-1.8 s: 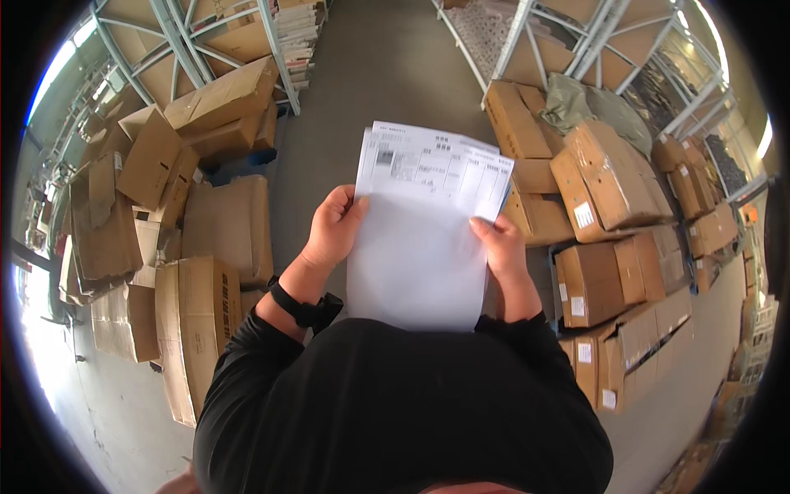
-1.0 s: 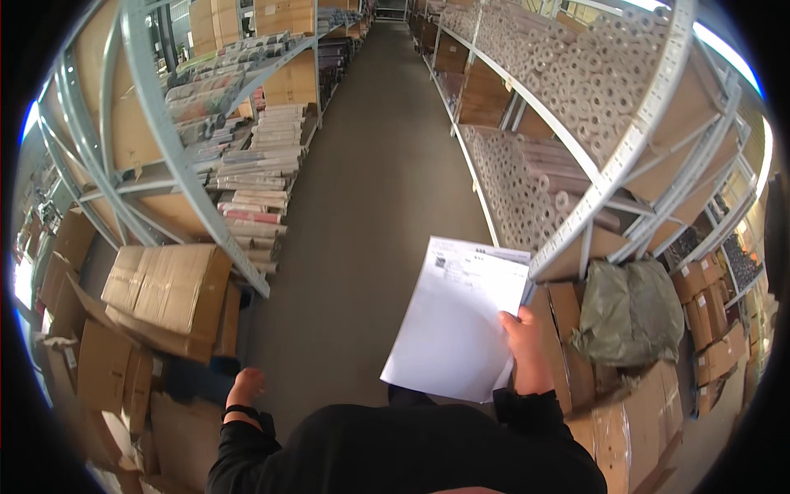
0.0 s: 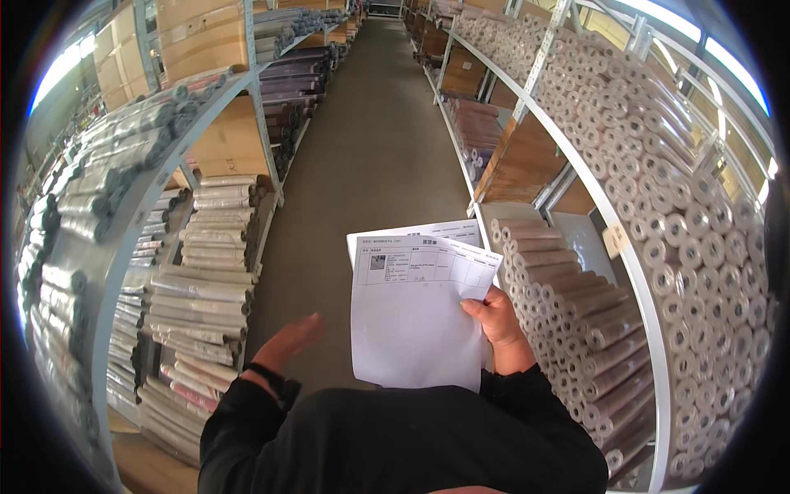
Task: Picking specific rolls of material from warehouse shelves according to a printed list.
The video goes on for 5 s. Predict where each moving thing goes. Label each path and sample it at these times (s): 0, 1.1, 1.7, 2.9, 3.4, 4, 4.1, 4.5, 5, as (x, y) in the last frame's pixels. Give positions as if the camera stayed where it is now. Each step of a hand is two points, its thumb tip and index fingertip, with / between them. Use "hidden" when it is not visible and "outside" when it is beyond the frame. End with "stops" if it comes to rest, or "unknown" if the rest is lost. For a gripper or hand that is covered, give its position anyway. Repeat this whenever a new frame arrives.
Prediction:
printed picking list sheets: (417, 306) (394, 66) (394, 49) (434, 43) (423, 39) (409, 37) (407, 36) (402, 34) (394, 35)
wrapped pinkish-beige roll with white tag: hidden hidden hidden (451, 21) (439, 16) (446, 25) (443, 25) (437, 33) (437, 25)
left hand: (315, 316)/(326, 318) (381, 63)/(382, 57) (382, 47)/(383, 44) (442, 29)/(444, 21) (431, 25)/(433, 20) (443, 24)/(445, 29) (440, 26)/(441, 30) (427, 36)/(433, 40) (416, 37)/(424, 37)
right hand: (464, 303)/(458, 289) (407, 70)/(408, 69) (404, 53)/(404, 52) (432, 42)/(436, 42) (419, 36)/(424, 38) (405, 34)/(409, 37) (402, 33)/(406, 36) (398, 30)/(401, 33) (388, 31)/(390, 34)

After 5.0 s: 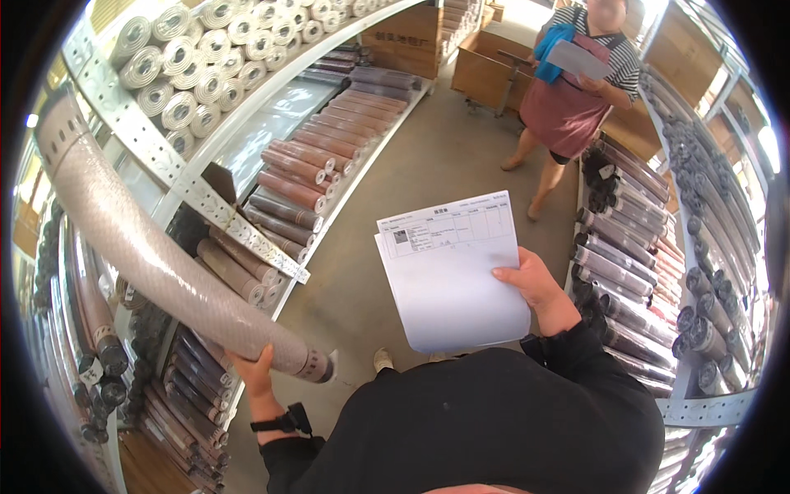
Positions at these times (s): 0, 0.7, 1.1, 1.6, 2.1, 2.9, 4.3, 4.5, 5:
printed picking list sheets: (453, 274) (530, 274) (563, 266) (549, 219) (522, 188) (476, 178) (347, 320) (348, 359) (277, 413)
wrapped pinkish-beige roll with white tag: (154, 269) (424, 155) (461, 126) (467, 60) (505, 38) hidden hidden hidden hidden
left hand: (268, 349)/(232, 331) (425, 231)/(398, 189) (454, 128)/(460, 133) (457, 49)/(469, 56) (495, 36)/(497, 46) (434, 145)/(445, 152) (265, 320)/(275, 306) (273, 362)/(282, 346) (227, 396)/(230, 384)
right hand: (497, 271)/(488, 252) (562, 280)/(558, 263) (586, 282)/(589, 271) (560, 236)/(566, 236) (535, 200)/(542, 203) (510, 208)/(512, 203) (530, 313)/(535, 300) (463, 341)/(462, 323) (327, 432)/(322, 406)

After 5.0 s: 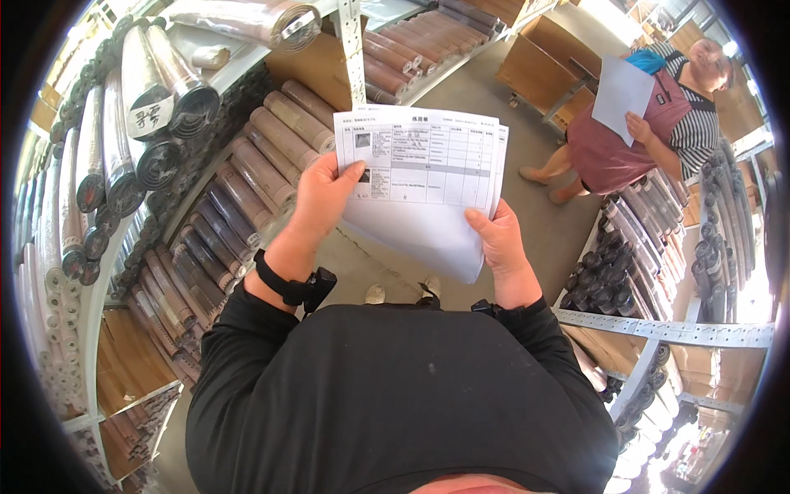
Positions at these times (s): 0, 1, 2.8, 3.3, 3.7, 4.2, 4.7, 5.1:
printed picking list sheets: (420, 188) (366, 345) (231, 420) (174, 455) (159, 452) (157, 470) (156, 491) (146, 488)
left hand: (360, 165)/(365, 156) (319, 355)/(313, 348) (249, 479)/(242, 480) (211, 476)/(205, 471) (217, 486)/(216, 483) outside outside outside
right hand: (478, 207)/(468, 188) (402, 362)/(398, 339) (252, 439)/(251, 424) (183, 460)/(182, 452) (165, 456)/(165, 450) (153, 467)/(153, 463) (151, 488)/(151, 485) (143, 485)/(143, 483)

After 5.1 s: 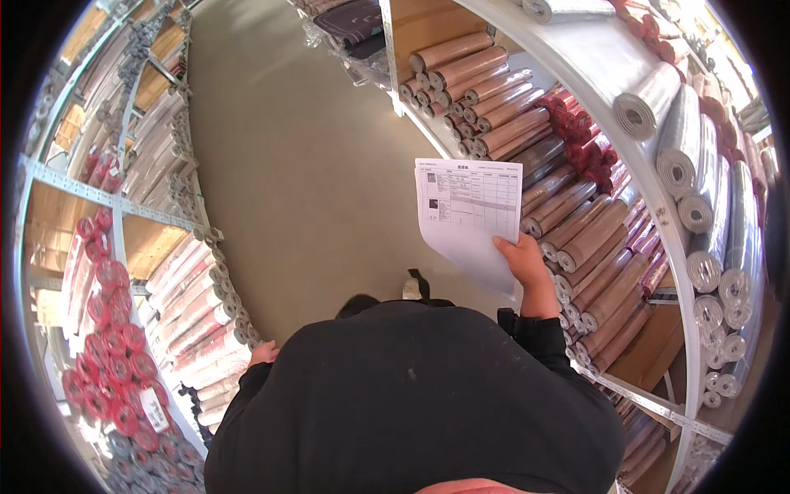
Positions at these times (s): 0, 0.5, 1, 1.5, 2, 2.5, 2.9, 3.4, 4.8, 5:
printed picking list sheets: (469, 222) (466, 176) (396, 199) (336, 239) (332, 204) (328, 213) (307, 240) (318, 266) (382, 239) (382, 242)
left hand: (275, 347)/(271, 340) (265, 170)/(264, 174) (287, 116)/(287, 115) (259, 124)/(256, 128) (302, 91)/(303, 91) (303, 100)/(299, 101) (295, 97)/(302, 87) (343, 93)/(356, 81) (410, 82)/(422, 77) (411, 81)/(421, 77)
right hand: (497, 240)/(493, 233) (470, 200)/(474, 201) (386, 223)/(395, 225) (316, 258)/(331, 264) (307, 221)/(322, 228) (301, 228)/(317, 236) (287, 254)/(299, 261) (302, 272)/(307, 277) (362, 243)/(368, 250) (360, 246)/(366, 254)

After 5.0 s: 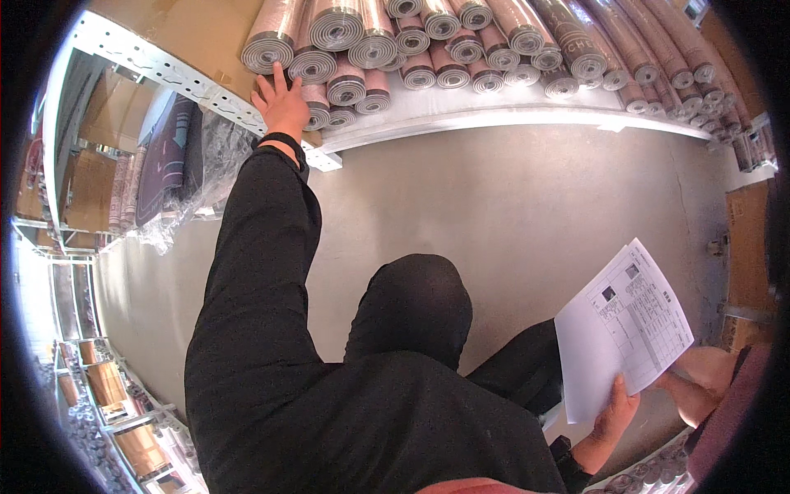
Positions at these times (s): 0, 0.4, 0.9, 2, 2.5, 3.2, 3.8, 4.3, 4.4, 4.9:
printed picking list sheets: (620, 329) (615, 334) (612, 329) (619, 357) (644, 326) hidden hidden hidden hidden hidden
left hand: (295, 101)/(297, 79) (325, 89)/(334, 70) (359, 93)/(369, 65) (596, 353)/(606, 330) (623, 309)/(628, 285) unknown
right hand: (622, 376)/(623, 364) (619, 380)/(620, 369) (609, 374)/(609, 360) (635, 405)/(656, 381) unknown

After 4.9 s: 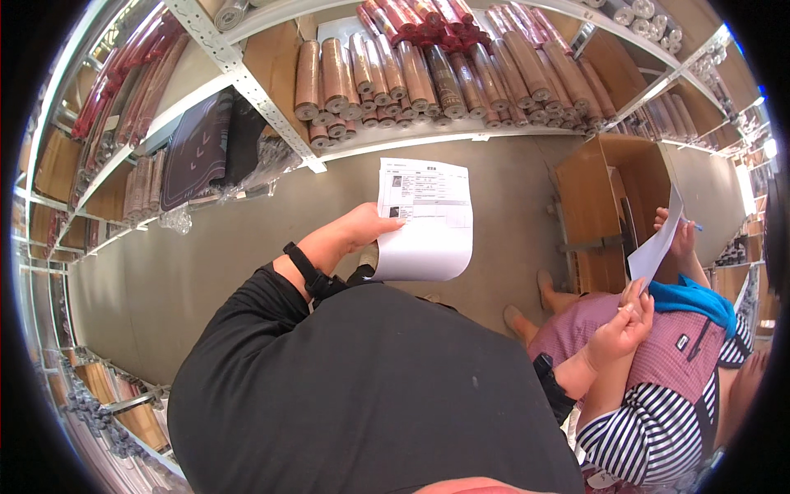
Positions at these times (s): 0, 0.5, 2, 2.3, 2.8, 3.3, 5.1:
printed picking list sheets: (425, 220) (452, 236) (509, 277) (508, 265) (510, 268) (506, 265) (497, 253)
left hand: (403, 223)/(407, 218) (420, 242)/(428, 234) (285, 269)/(282, 275) (301, 247)/(300, 246) (296, 252)/(294, 253) (318, 193)/(304, 175) (301, 209)/(282, 189)
right hand: (632, 307)/(647, 296) (529, 291)/(537, 275) (525, 310)/(525, 298) (525, 300)/(525, 286) (526, 303)/(527, 291) (524, 300)/(525, 287) (515, 291)/(517, 279)

